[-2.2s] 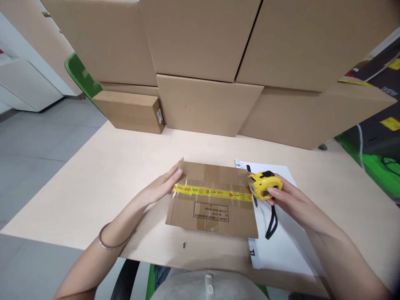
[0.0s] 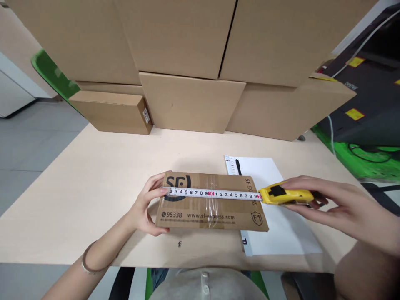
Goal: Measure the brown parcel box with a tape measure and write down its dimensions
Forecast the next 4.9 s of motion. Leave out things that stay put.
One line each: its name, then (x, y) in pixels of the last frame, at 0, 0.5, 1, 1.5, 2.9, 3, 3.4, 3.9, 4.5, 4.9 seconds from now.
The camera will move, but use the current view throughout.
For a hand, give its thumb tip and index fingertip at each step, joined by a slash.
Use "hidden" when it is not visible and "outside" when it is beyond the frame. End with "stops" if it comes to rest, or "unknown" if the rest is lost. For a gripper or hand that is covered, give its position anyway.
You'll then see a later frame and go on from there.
brown parcel box with yellow tape: (211, 201) (212, 202) (213, 202) (213, 208) (198, 193) stops
yellow tape measure: (286, 196) (284, 195) (234, 191) (171, 186) (203, 188) stops
black pen: (239, 167) (239, 167) (239, 167) (239, 167) (241, 177) (241, 177) (266, 178) (269, 180) (265, 186) (264, 180)
left hand: (168, 232)/(168, 190) (168, 232)/(168, 191) (169, 233)/(168, 191) (166, 233)/(151, 177) (169, 163)/(177, 160) (169, 163)/(177, 160) (168, 162)/(177, 161) (168, 163)/(176, 162) (167, 163)/(175, 166) (168, 163)/(174, 165)

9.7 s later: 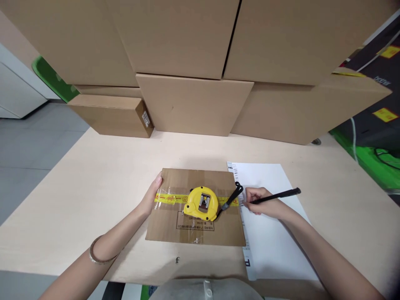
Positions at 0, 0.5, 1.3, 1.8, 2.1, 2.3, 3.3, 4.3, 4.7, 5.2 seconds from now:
yellow tape measure: (202, 204) (202, 204) (202, 201) (171, 188) (172, 189) (187, 191) (259, 196) (227, 222) (229, 237) (220, 176)
black pen: (274, 197) (252, 176) (238, 181) stops
right hand: (245, 206)/(252, 205) (248, 186)/(263, 198) (199, 211)/(203, 192) (163, 204)/(161, 182) (167, 200)/(158, 182) (185, 201)/(179, 183) (259, 209)/(254, 191) (231, 228)/(211, 226) (237, 237)/(219, 241) (229, 177)/(213, 180)

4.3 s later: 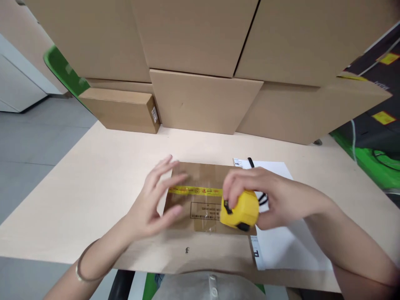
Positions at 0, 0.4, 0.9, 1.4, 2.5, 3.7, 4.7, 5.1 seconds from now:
brown parcel box with yellow tape: (208, 197) (207, 196) (208, 196) (208, 195) (207, 198) (222, 207) (219, 195) (223, 200)
yellow tape measure: (240, 210) (241, 226) (230, 170) (229, 151) (269, 189) (191, 181) (303, 192) (205, 177)
left hand: (183, 204)/(189, 177) (224, 246)/(222, 219) (225, 256)/(241, 228) (227, 258)/(240, 226) (172, 170)/(185, 172) (175, 225)/(163, 168) (174, 220)/(175, 182) (177, 222)/(160, 164)
right hand: (246, 214)/(230, 210) (251, 224)/(234, 227) (241, 170)/(225, 172) (237, 154)/(224, 151) (274, 188)/(265, 187) (188, 195)/(181, 177) (297, 201)/(291, 187) (207, 191)/(201, 177)

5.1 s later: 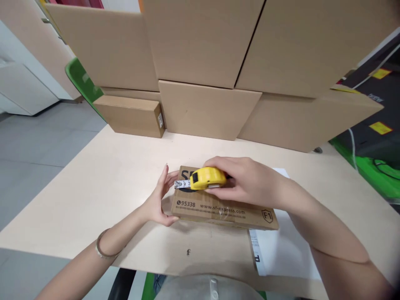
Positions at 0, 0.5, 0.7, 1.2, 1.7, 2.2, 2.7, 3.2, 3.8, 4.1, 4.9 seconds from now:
brown parcel box with yellow tape: (224, 202) (213, 212) (211, 212) (208, 194) stops
yellow tape measure: (208, 178) (218, 165) (213, 201) (204, 203) stops
black pen: (259, 173) (259, 173) (259, 173) (259, 173) (258, 177) (289, 179) (289, 197) (289, 195) (289, 192) (288, 190) (257, 176)
left hand: (180, 222)/(165, 166) (173, 190)/(173, 162) (178, 180)/(183, 168) (179, 171)/(181, 163) (180, 169)/(182, 159) (179, 168)/(183, 161) (178, 168)/(183, 162) (178, 169)/(183, 162) (178, 168)/(183, 162) (178, 168)/(183, 162) (176, 179)/(179, 157)
right hand: (209, 190)/(204, 177) (209, 182)/(207, 156) (209, 208)/(205, 187) (202, 198)/(204, 192) (260, 186)/(272, 197) (261, 194)/(268, 200) (250, 207)/(259, 208) (249, 206)/(259, 209) (250, 207)/(259, 208) (250, 208)/(259, 208) (260, 185)/(272, 198)

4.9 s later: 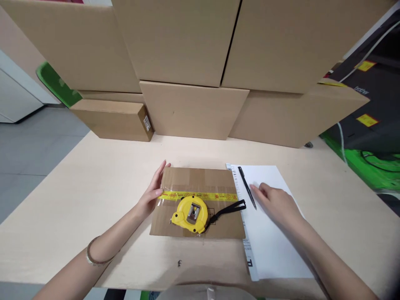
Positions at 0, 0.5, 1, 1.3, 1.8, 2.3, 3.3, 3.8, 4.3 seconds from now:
yellow tape measure: (191, 214) (190, 213) (168, 183) (167, 187) (255, 188) (254, 187) (237, 232) (229, 216) (222, 161)
left hand: (162, 187)/(167, 163) (163, 188)/(174, 179) (148, 173)/(171, 175) (152, 177)/(172, 170) (164, 183)/(174, 178) (163, 182)/(173, 178) (194, 235)/(211, 203) (205, 251)/(223, 233) (208, 255)/(233, 235)
right hand: (253, 186)/(265, 199) (185, 231)/(191, 198) (165, 194)/(163, 172) (163, 196)/(159, 178) (247, 197)/(246, 186) (244, 199)/(243, 189) (247, 233)/(230, 237) (237, 215)/(220, 220) (226, 166)/(215, 163)

